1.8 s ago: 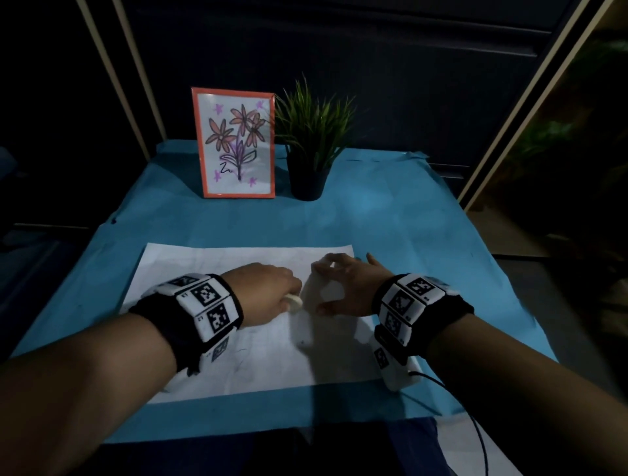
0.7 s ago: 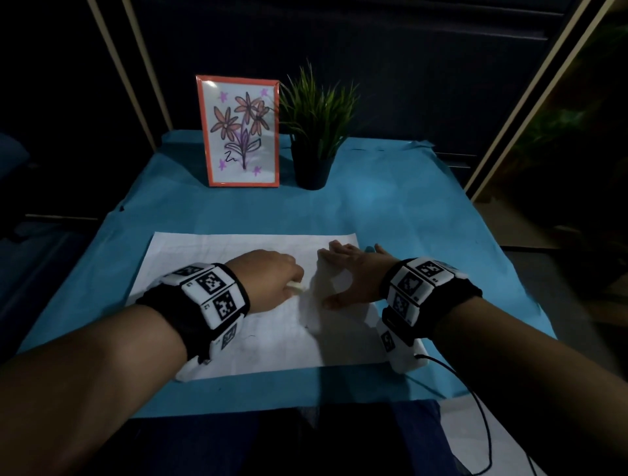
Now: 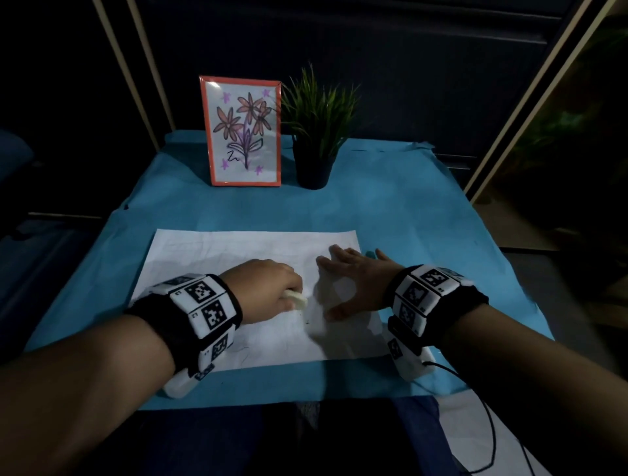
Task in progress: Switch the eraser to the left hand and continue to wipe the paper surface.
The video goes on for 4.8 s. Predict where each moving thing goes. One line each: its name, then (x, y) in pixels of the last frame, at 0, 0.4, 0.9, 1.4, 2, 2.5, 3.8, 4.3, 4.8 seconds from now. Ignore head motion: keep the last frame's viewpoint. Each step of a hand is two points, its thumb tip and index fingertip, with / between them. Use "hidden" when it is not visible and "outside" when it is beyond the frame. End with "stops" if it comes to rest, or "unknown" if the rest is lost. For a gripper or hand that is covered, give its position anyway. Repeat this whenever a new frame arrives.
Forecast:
small white eraser: (294, 297) (298, 296) (296, 314) (298, 309) (297, 317) (294, 330) (290, 262) (293, 248) (289, 263)
left hand: (304, 299)/(299, 296) (305, 297)/(299, 296) (301, 313)/(298, 315) (302, 308)/(303, 307) (302, 320)/(303, 320) (299, 332)/(298, 331) (299, 265)/(290, 265) (300, 247)/(292, 247) (299, 261)/(293, 262)
right hand: (324, 316)/(318, 254) (325, 315)/(319, 253) (325, 317)/(318, 255) (324, 316)/(318, 253) (325, 316)/(318, 254) (324, 317)/(318, 255) (316, 305)/(320, 247) (309, 301)/(320, 243) (307, 302)/(319, 243)

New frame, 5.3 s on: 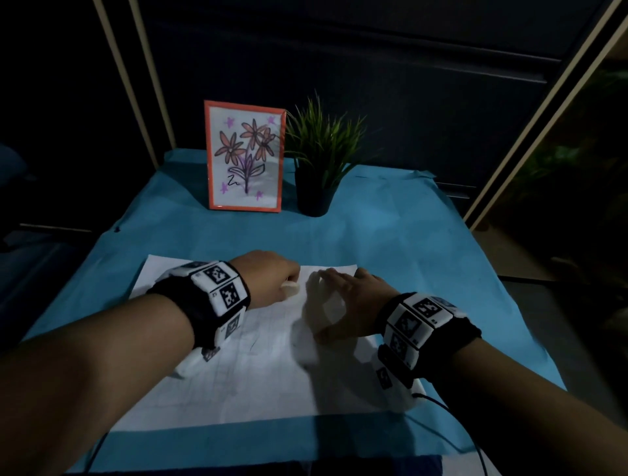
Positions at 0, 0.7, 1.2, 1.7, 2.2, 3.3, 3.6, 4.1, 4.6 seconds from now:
small white eraser: (289, 287) (288, 292) (285, 311) (286, 304) (282, 315) (282, 328) (282, 327) (282, 334) (283, 327)
left hand: (301, 285)/(291, 283) (298, 293)/(291, 290) (295, 310)/(288, 309) (297, 304)/(290, 303) (289, 316)/(286, 317) (286, 329)/(284, 328) (288, 329)/(285, 328) (291, 333)/(285, 332) (293, 326)/(285, 328)
right hand: (317, 336)/(323, 268) (314, 335)/(315, 273) (314, 335)/(314, 273) (312, 335)/(314, 273) (312, 337)/(314, 274) (312, 336)/(310, 280) stops

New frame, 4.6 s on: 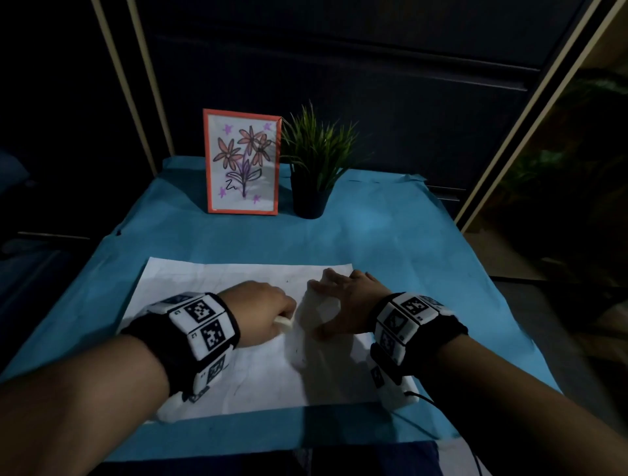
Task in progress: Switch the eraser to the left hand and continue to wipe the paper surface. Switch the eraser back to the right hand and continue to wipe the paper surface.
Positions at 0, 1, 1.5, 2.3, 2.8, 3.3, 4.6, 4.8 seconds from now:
small white eraser: (283, 322) (278, 323) (281, 343) (287, 269) (296, 275) (289, 274) (306, 274) (281, 278)
left hand: (292, 321)/(285, 323) (287, 324)/(281, 326) (288, 340)/(284, 344) (285, 271)/(289, 256) (270, 310)/(271, 282) (269, 311)/(268, 283) (272, 314)/(266, 282) (266, 315)/(259, 291)
right hand: (312, 330)/(308, 278) (312, 330)/(309, 277) (312, 331)/(309, 279) (289, 276)/(301, 273) (291, 270)/(300, 272) (286, 269)/(297, 271) (301, 271)/(311, 274) (278, 278)/(289, 281)

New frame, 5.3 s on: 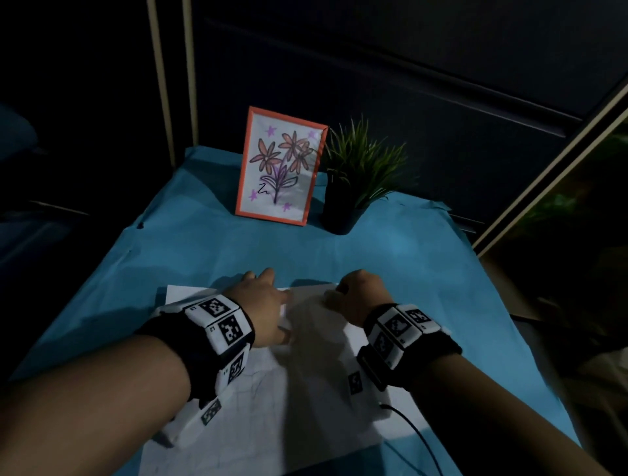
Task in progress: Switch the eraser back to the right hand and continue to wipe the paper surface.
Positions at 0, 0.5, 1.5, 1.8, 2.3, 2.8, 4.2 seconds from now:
small white eraser: (332, 297) (327, 292) (324, 291) (324, 307) (320, 296) (319, 306) (321, 321)
left hand: (297, 336)/(294, 299) (296, 333)/(294, 292) (297, 340)/(293, 293) (302, 361)/(300, 292) (301, 361)/(300, 289) stops
right hand: (325, 296)/(337, 298) (321, 293)/(331, 296) (315, 291)/(319, 288) (318, 308)/(317, 300) (314, 296)/(311, 287) (316, 308)/(314, 299) (315, 319)/(315, 307)

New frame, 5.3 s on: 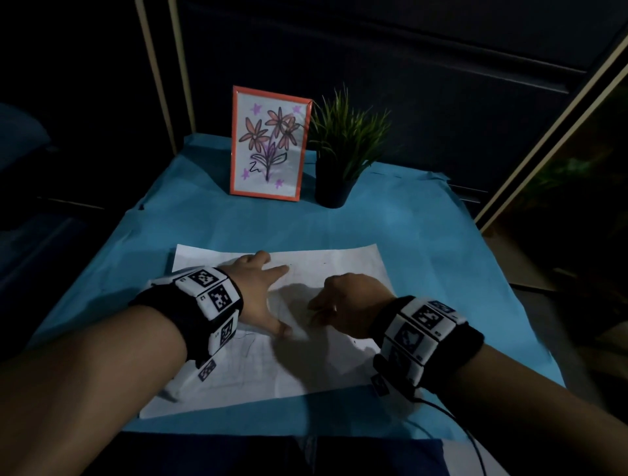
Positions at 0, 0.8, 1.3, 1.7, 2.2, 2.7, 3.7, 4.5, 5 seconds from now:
small white eraser: (315, 314) (313, 308) (317, 294) (314, 288) (307, 296) (313, 312) (309, 306) (323, 311) (321, 313)
left hand: (294, 332)/(288, 263) (294, 332)/(288, 263) (291, 322)/(289, 264) (291, 344)/(288, 266) (292, 345)/(290, 265) (291, 346)/(287, 266) (291, 344)/(286, 266) (293, 344)/(287, 271) (292, 356)/(289, 274)
right hand: (313, 312)/(308, 304) (309, 308)/(308, 298) (310, 296)/(310, 285) (306, 290)/(310, 281) (308, 296)/(308, 288) (312, 315)/(308, 305) (303, 306)/(302, 293) (315, 312)/(312, 302) (314, 313)/(312, 300)

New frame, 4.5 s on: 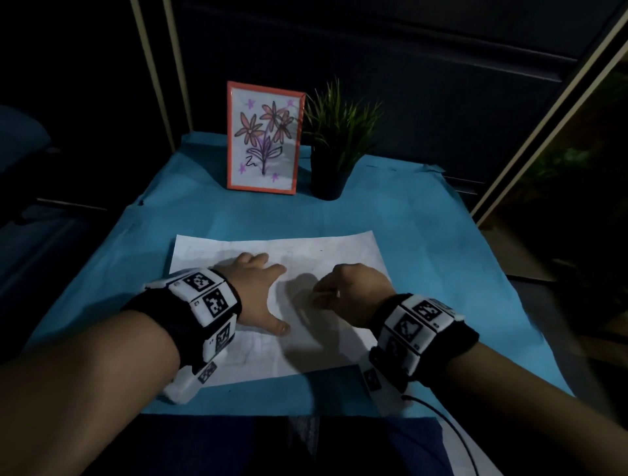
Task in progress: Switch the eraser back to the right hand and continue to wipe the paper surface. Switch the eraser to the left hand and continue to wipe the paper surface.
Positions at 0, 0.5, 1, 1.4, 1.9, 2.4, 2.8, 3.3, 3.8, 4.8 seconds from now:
small white eraser: (320, 297) (318, 300) (356, 278) (319, 275) (296, 302) (297, 322) (298, 330) (307, 316) (311, 322) (304, 310)
white sheet of paper: (278, 301) (278, 300) (277, 292) (276, 283) stops
left hand: (291, 330)/(285, 261) (290, 341)/(286, 264) (279, 329)/(283, 257) (321, 289)/(325, 283) (301, 307)/(301, 304) (309, 323)/(308, 319) (308, 333)/(309, 329) (315, 320)/(314, 316) (320, 327)/(320, 324) (312, 316)/(311, 311)
right hand: (312, 299)/(309, 290) (310, 299)/(309, 288) (346, 281)/(345, 279) (323, 284)/(329, 260) (315, 343)/(320, 283) (328, 347)/(332, 270) stops

